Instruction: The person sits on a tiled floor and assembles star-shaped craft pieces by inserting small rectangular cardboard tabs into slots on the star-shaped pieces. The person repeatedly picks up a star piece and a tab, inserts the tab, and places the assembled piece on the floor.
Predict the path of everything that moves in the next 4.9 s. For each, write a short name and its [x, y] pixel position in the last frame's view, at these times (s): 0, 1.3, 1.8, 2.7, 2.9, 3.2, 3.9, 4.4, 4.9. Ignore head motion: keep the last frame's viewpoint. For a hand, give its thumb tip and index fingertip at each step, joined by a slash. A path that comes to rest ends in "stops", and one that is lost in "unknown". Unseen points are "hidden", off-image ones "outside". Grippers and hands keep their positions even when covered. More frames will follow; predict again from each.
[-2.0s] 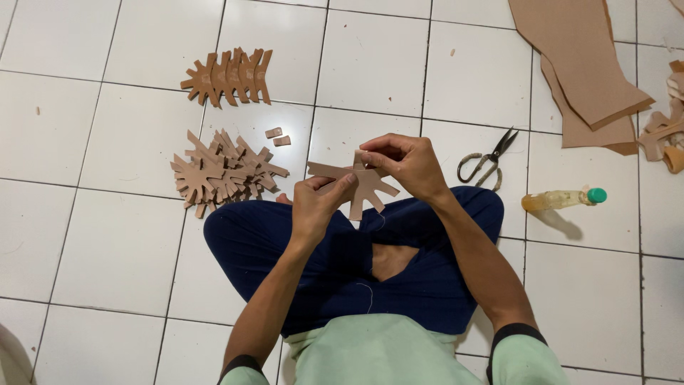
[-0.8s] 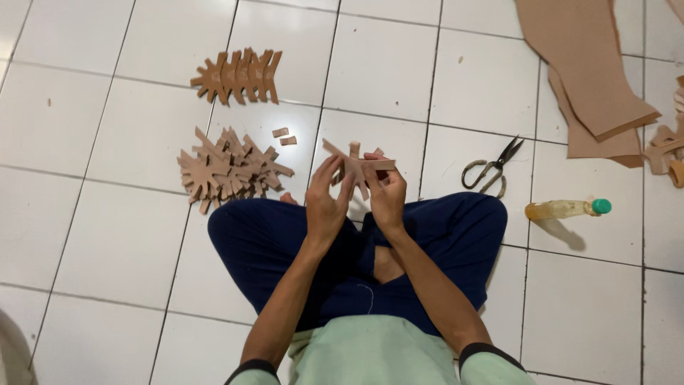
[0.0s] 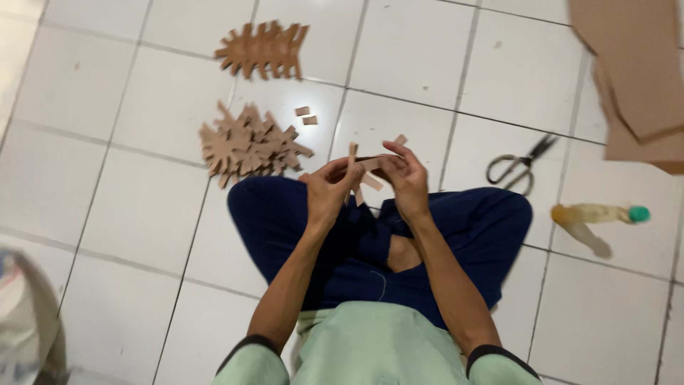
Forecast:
tan star-shaped cutout: [366, 169] [224, 142] stops
tan star-shaped cutout: [292, 50] [292, 50] [320, 76] [327, 126] [334, 137] [335, 142] [356, 142] [384, 168] [389, 172]
small rectangular tab: [310, 121] [310, 121] [340, 142] [387, 175] [387, 175] [392, 175] [436, 151] [399, 134] [390, 148]
left hand: [359, 166]/[356, 158] [298, 86]/[292, 75] [322, 101]/[316, 89] [356, 140]/[342, 115] [352, 160]/[338, 126] [340, 150]/[342, 116] [351, 149]/[353, 134] [372, 165]/[371, 165] [379, 170]/[378, 168]
right hand: [384, 159]/[383, 143] [344, 160]/[350, 163] [327, 153]/[323, 145] [390, 161]/[390, 155] [390, 162]/[389, 161] [391, 159]/[393, 156] [444, 143]/[444, 138] [403, 130]/[403, 119] [398, 149]/[396, 138]

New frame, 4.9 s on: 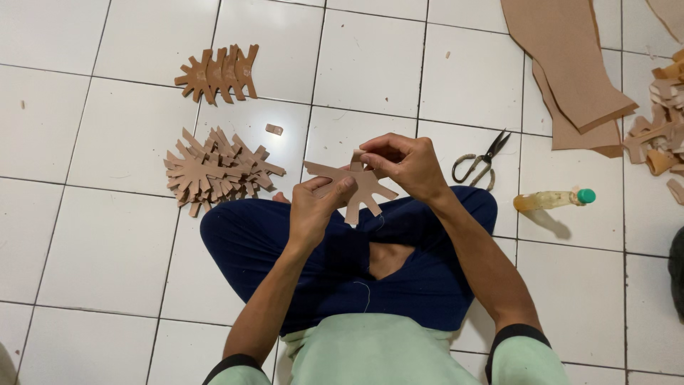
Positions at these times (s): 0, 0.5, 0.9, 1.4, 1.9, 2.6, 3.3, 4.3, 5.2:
tan star-shaped cutout: [359, 182] [357, 183] [357, 183] [349, 173] [349, 170] [344, 174] [203, 161] hidden hidden
tan star-shaped cutout: [243, 72] [243, 72] [243, 72] [243, 72] [243, 72] [243, 72] [243, 72] [295, 105] [320, 184]
small rectangular tab: [358, 159] [357, 161] [357, 162] [346, 152] [349, 153] [331, 161] hidden hidden hidden
small rectangular tab: [274, 129] [274, 129] [274, 129] [274, 129] [274, 129] [274, 129] [274, 129] [353, 159] [380, 163]
left hand: [350, 181]/[349, 179] [352, 181]/[348, 180] [351, 180]/[347, 180] [343, 169]/[340, 171] [343, 168]/[340, 164] [340, 174]/[338, 167] [205, 145]/[183, 137] [285, 81]/[284, 86] [323, 128]/[325, 134]
right hand: [366, 159]/[363, 149] [365, 161]/[363, 152] [364, 162]/[362, 153] [361, 162]/[357, 156] [358, 164]/[359, 157] [368, 165]/[364, 152] [327, 149]/[320, 149] [350, 154]/[353, 152] [383, 150]/[385, 140]

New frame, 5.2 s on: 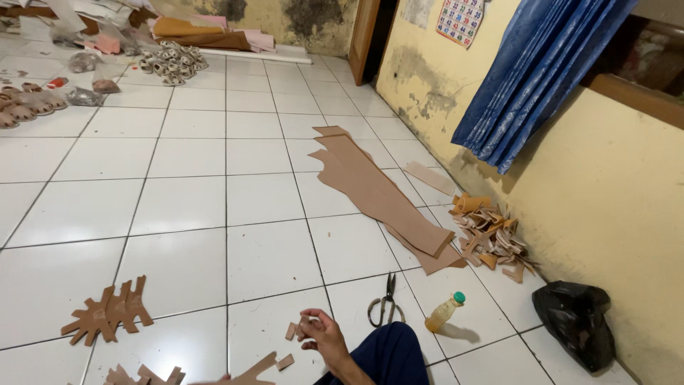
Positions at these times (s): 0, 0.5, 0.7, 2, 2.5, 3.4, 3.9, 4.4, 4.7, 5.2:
tan star-shaped cutout: [248, 378] [241, 354] [217, 375] [208, 336] [261, 330] [273, 323] [278, 333] stops
small rectangular tab: [302, 329] [305, 322] [303, 327] [294, 312] [288, 284] [282, 283] [274, 304] [271, 308] stops
left hand: [240, 320]/[241, 327] [226, 343]/[224, 342] [201, 354]/[201, 355] [193, 346]/[189, 339] [247, 336]/[244, 330] [261, 325]/[257, 320] [268, 332]/[259, 325] stops
right hand: [301, 321]/[299, 313] [310, 312]/[303, 319] [305, 309]/[299, 327] [294, 321]/[291, 320] [289, 291]/[287, 275] [285, 281]/[281, 273] [275, 297]/[269, 293] [273, 305]/[268, 300] stops

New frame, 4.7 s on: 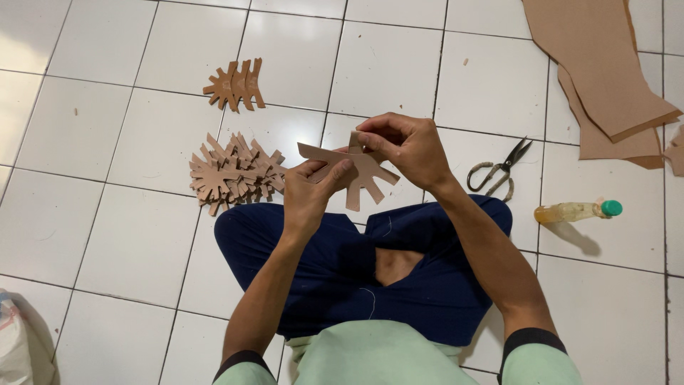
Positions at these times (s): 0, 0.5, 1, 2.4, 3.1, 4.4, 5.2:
tan star-shaped cutout: [359, 167] [359, 167] [355, 158] [360, 165] [357, 167] [314, 147] [314, 147]
small rectangular tab: [356, 142] [356, 144] [348, 135] [358, 145] [348, 150] [324, 137] [324, 137]
left hand: [349, 164]/[346, 155] [350, 164]/[346, 154] [345, 156]/[341, 149] [354, 159]/[353, 166] [355, 166]/[349, 155] [323, 199]/[316, 188] [242, 170]/[213, 172]
right hand: [363, 138]/[360, 129] [363, 139]/[360, 131] [378, 136]/[371, 126] [367, 155]/[372, 149] [374, 163]/[367, 158] [361, 170]/[353, 169] [322, 155]/[329, 133]

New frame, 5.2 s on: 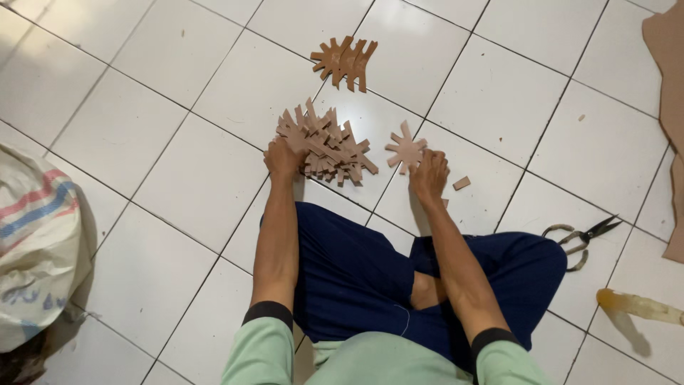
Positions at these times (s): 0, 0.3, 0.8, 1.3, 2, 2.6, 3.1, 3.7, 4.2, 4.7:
tan star-shaped cutout: hidden hidden [357, 152] [376, 123] [474, 136] [474, 136] hidden hidden hidden hidden
tan star-shaped cutout: hidden hidden hidden hidden [370, 160] [479, 134] stops
tan star-shaped cutout: hidden hidden hidden hidden hidden hidden [340, 147] [376, 152] [413, 149] [452, 100]
left hand: [314, 144]/[285, 136] [310, 154]/[291, 151] [313, 181]/[297, 166] [311, 177]/[291, 161] [361, 163]/[359, 154] [314, 148]/[310, 139] [325, 158]/[303, 146] [342, 159]/[329, 148] [378, 145]/[370, 135] [357, 168]/[330, 136]
right hand: [395, 157]/[410, 139] [329, 151]/[338, 140] [346, 159]/[351, 150] [405, 131]/[404, 128] [379, 164]/[379, 162] [420, 158]/[439, 146] [327, 163]/[333, 152] [399, 132]/[391, 129] [426, 137]/[415, 135] [488, 95]/[486, 88]

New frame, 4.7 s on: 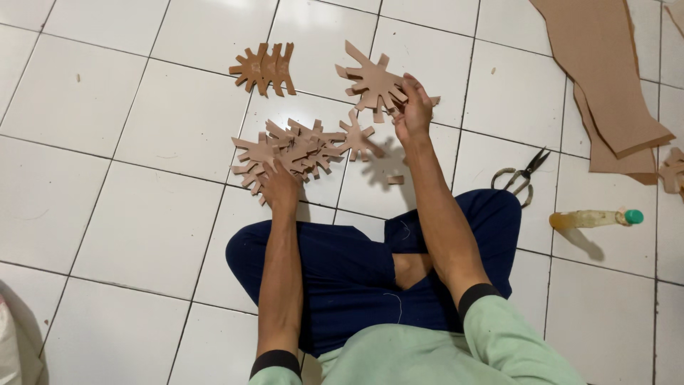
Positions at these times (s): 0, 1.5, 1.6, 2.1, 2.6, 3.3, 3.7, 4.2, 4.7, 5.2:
tan star-shaped cutout: [376, 81] [359, 112] stops
tan star-shaped cutout: hidden [297, 135] [306, 132] [332, 109] hidden hidden hidden hidden hidden hidden
tan star-shaped cutout: hidden hidden hidden [291, 166] [327, 113] stops
tan star-shaped cutout: hidden hidden hidden hidden [280, 184] [306, 173] [377, 119] [414, 111] [445, 118] [445, 118]
tan star-shaped cutout: hidden hidden hidden hidden hidden hidden [302, 151] [292, 162] [290, 176] [302, 176]
left hand: [307, 170]/[271, 146] [290, 136]/[288, 134] [297, 137]/[298, 137] [280, 167]/[266, 161] [267, 181]/[255, 165] [305, 176]/[304, 172] [310, 162]/[300, 127] [297, 178]/[281, 137] [277, 172]/[264, 156] [299, 159]/[295, 152]
right hand: [407, 70]/[404, 64] [321, 123]/[324, 121] [314, 123]/[316, 120] [300, 161]/[314, 142] [326, 136]/[336, 124] [308, 180]/[312, 159] [380, 125]/[380, 121] [377, 133]/[375, 109] [318, 151]/[320, 140] [302, 182]/[314, 162]

